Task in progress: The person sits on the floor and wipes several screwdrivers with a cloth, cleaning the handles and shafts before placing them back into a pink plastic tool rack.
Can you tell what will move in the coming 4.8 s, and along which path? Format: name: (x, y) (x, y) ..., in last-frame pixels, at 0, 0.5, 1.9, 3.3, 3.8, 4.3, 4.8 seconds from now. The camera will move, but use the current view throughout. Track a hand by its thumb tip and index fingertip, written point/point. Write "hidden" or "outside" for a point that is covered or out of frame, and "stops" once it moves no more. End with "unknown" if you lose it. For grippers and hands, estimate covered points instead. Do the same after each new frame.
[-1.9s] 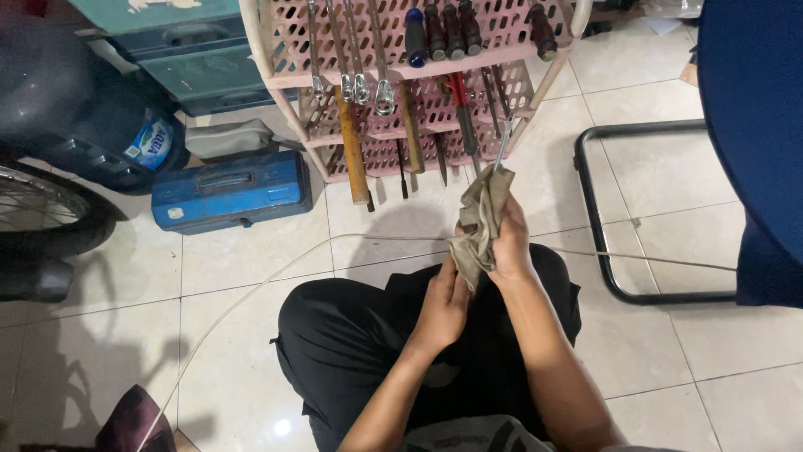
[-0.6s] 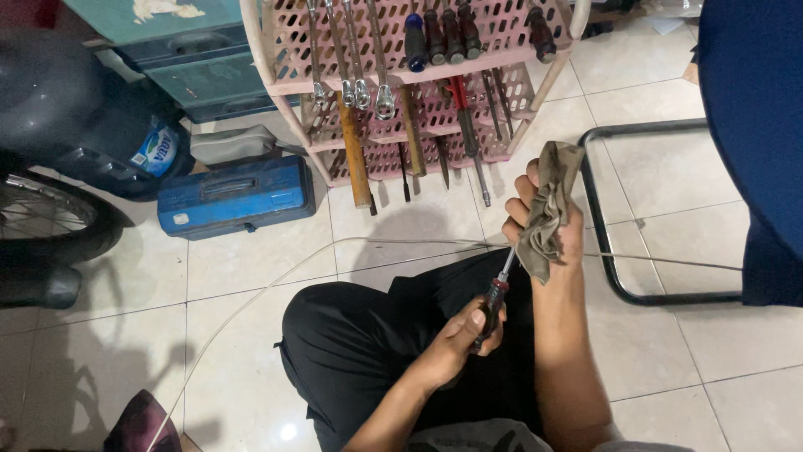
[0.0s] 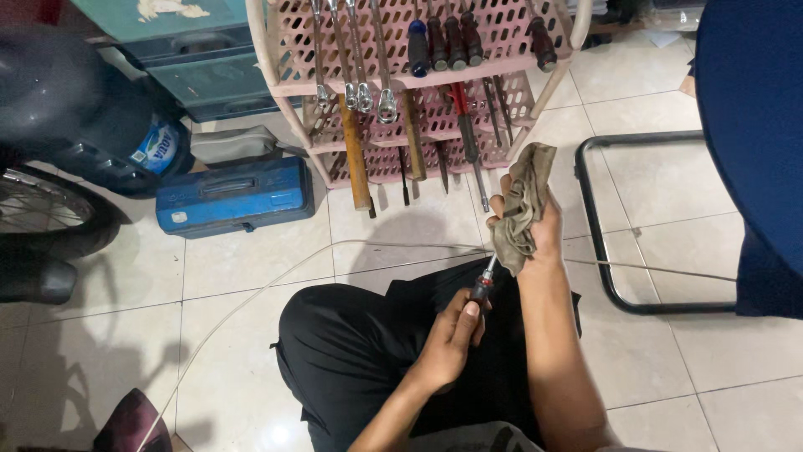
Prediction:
olive-beige cloth: (522, 207) (506, 207) (490, 221) (519, 196) (494, 185) (493, 217) (506, 191)
long screwdriver with black and red handle: (487, 276) (479, 267) (474, 257) (480, 276) (465, 249) (466, 262) (469, 255)
left hand: (476, 302)/(488, 308) (476, 297)/(470, 284) (467, 288)/(469, 278) (463, 291)/(483, 311) (461, 269)/(466, 275) (449, 274)/(471, 297) (461, 278)/(465, 280)
right hand: (533, 178)/(517, 176) (528, 179)/(511, 177) (512, 184)/(487, 189) (530, 160)/(508, 164) (516, 158)/(497, 161) (497, 190)/(483, 192) (526, 165)/(508, 165)

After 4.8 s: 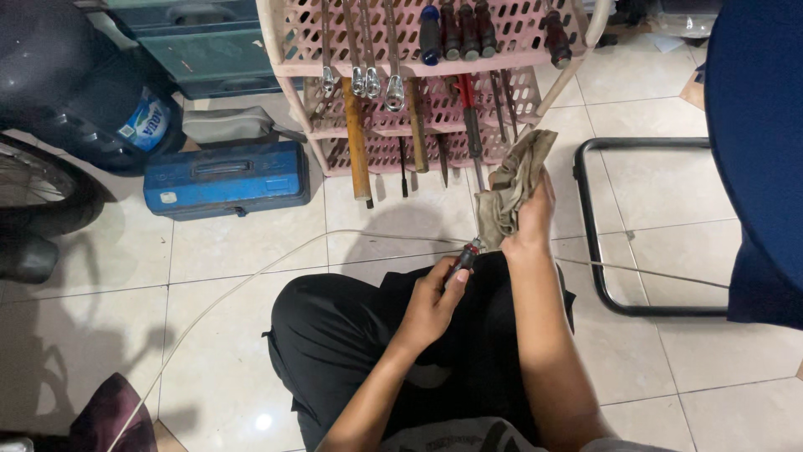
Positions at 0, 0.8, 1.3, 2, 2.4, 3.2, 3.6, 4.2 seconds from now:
olive-beige cloth: (512, 186) (522, 207) (474, 225) (516, 208) (543, 190) (496, 185) (462, 200) (432, 215)
long screwdriver with black and red handle: (472, 249) (472, 276) (461, 250) (477, 257) (475, 289) (445, 297) (442, 293) (414, 268)
left hand: (463, 271)/(466, 273) (450, 282)/(464, 313) (454, 274)/(456, 280) (454, 266)/(473, 295) (456, 299)/(475, 326) (429, 306)/(447, 332) (426, 302)/(443, 329) (399, 278)/(421, 301)
right hand: (535, 160)/(516, 159) (530, 181)/(524, 189) (496, 196)/(479, 197) (522, 188)/(511, 187) (556, 169)/(544, 164) (544, 179)/(494, 172) (477, 200)/(484, 195) (445, 209)/(447, 207)

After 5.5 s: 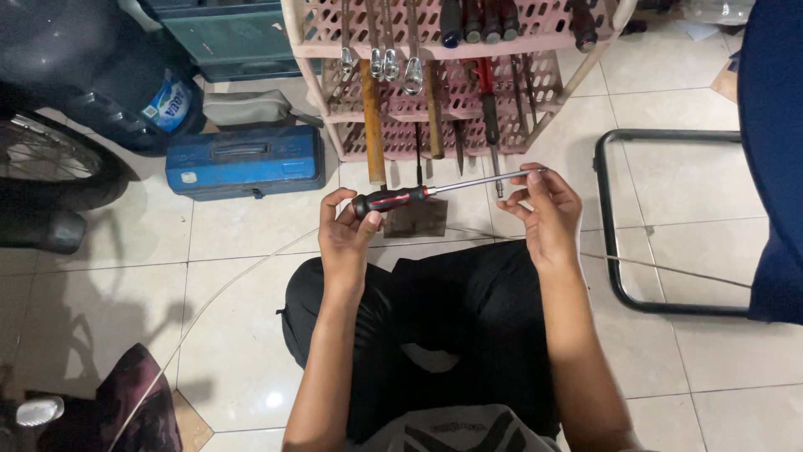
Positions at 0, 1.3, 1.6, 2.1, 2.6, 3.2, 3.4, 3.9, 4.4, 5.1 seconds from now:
long screwdriver with black and red handle: (427, 192) (434, 204) (429, 202) (456, 219) (490, 194) (522, 179) (531, 166) (568, 39) (558, 20) outside
left hand: (378, 214)/(355, 194) (408, 199)/(390, 156) (374, 213)/(359, 191) (412, 240)/(421, 260) (460, 230)/(479, 265) (536, 130)/(532, 125) (547, 115)/(543, 114) outside outside (584, 8)/outside
right hand: (532, 175)/(524, 171) (468, 245)/(457, 241) (538, 209)/(529, 204) (552, 162)/(543, 151) (483, 228)/(490, 191) (526, 208)/(535, 183) (534, 195)/(545, 168) (578, 108)/(579, 93) (580, 37)/(581, 35) (594, 29)/(592, 41)

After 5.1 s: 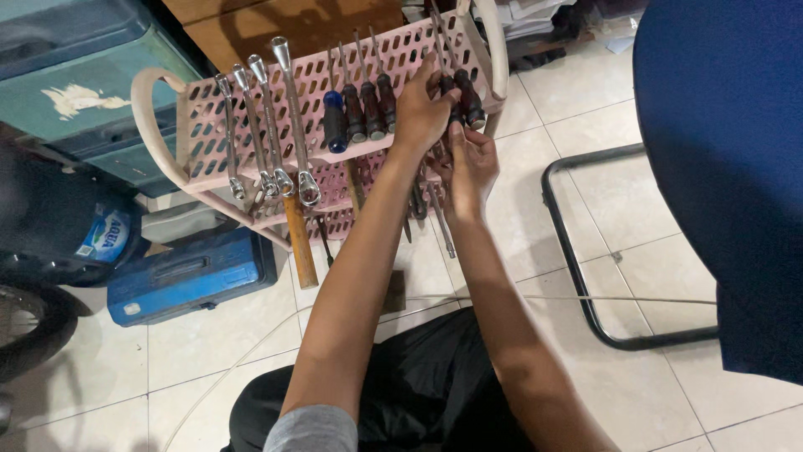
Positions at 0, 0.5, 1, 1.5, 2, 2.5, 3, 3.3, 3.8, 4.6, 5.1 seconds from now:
screwdriver with black and red handle: (383, 79) (383, 79) (383, 79) (383, 79) (383, 85) (385, 73) (409, 80) (401, 145) (386, 267) (397, 267) (382, 287)
left hand: (455, 95)/(430, 54) (453, 109)/(428, 67) (444, 116)/(419, 72) (349, 225)/(340, 197) (368, 119)/(359, 84) (381, 106)/(380, 94) (405, 109)/(377, 66) (381, 179)/(372, 152) (311, 293)/(331, 297) (248, 375)/(265, 356) (220, 387)/(233, 373)
right hand: (456, 127)/(463, 133) (459, 126)/(462, 136) (443, 148)/(444, 144) (425, 212)/(429, 197) (395, 136)/(397, 117) (395, 137)/(390, 121) (403, 147)/(406, 126) (398, 238)/(413, 207) (413, 361)/(418, 325) (432, 326)/(422, 296) (423, 356)/(423, 322)

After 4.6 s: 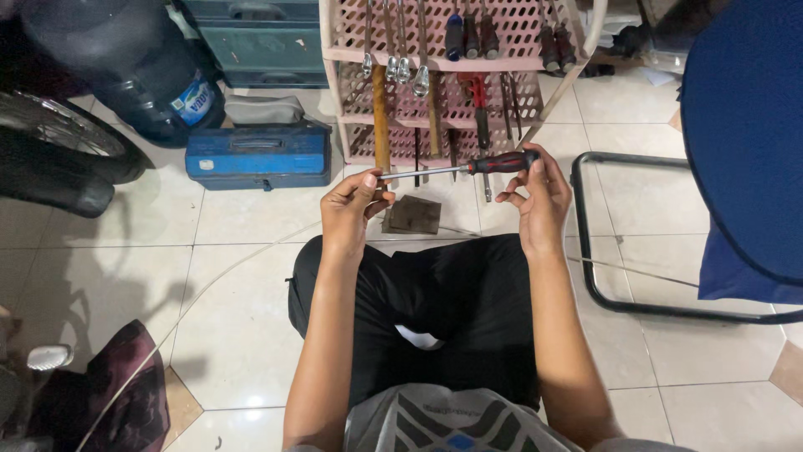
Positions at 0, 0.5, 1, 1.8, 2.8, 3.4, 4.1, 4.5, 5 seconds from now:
screwdriver with black and red handle: (472, 167) (455, 183) (468, 196) (449, 202) (457, 204) (434, 206) (427, 215) (429, 205) (396, 190)
left hand: (371, 177)/(381, 173) (353, 174)/(360, 171) (372, 190)/(377, 198) (360, 186)/(362, 183) (370, 189)/(375, 186) (430, 187)/(432, 182) (377, 201)/(385, 203) (423, 230)/(431, 228) (396, 215)/(407, 217)
right hand: (537, 162)/(526, 148) (512, 198)/(515, 177) (539, 198)/(531, 201) (501, 217)/(497, 200) (510, 212)/(504, 208) (457, 243)/(436, 253) (466, 202)/(461, 203) (443, 148)/(440, 141) (421, 212)/(432, 194)

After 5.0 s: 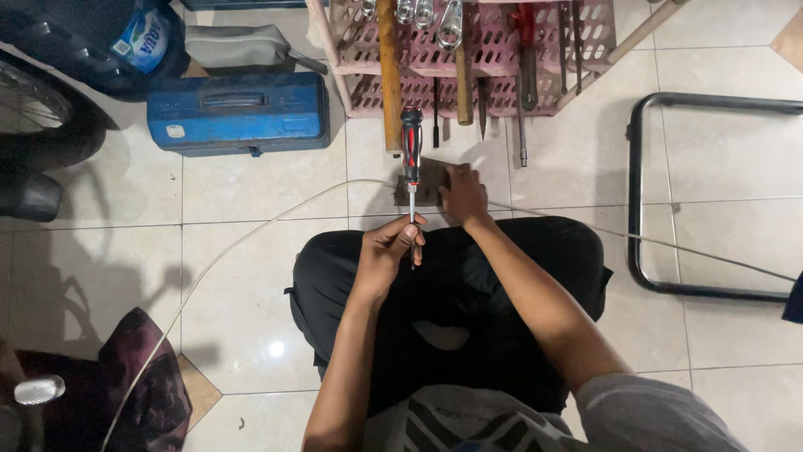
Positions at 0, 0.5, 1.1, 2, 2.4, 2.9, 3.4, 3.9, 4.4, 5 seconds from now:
olive-beige cloth: (428, 182) (440, 187) (446, 190) (517, 147) (465, 157) (494, 149) (484, 153) (485, 160) (489, 146) (488, 131)
screwdriver with black and red handle: (413, 183) (423, 186) (437, 198) (477, 216) (459, 221) (475, 213) (471, 205) (469, 214) (469, 209) (464, 199)
left hand: (415, 226)/(428, 224) (423, 229)/(433, 226) (432, 245)/(443, 239) (464, 263)/(476, 258) (444, 250)/(458, 250) (453, 255)/(458, 246) (459, 240)/(461, 239) (459, 238)/(464, 235) (455, 239)/(463, 242) (453, 231)/(460, 236)
right hand: (439, 191)/(453, 168) (449, 176)/(450, 176) (490, 191)/(456, 187) (523, 202)/(522, 160) (468, 243)/(446, 208) (487, 208)/(480, 188) (472, 209)/(454, 193) (470, 234)/(454, 207) (475, 222)/(455, 194) (465, 208)/(446, 179)

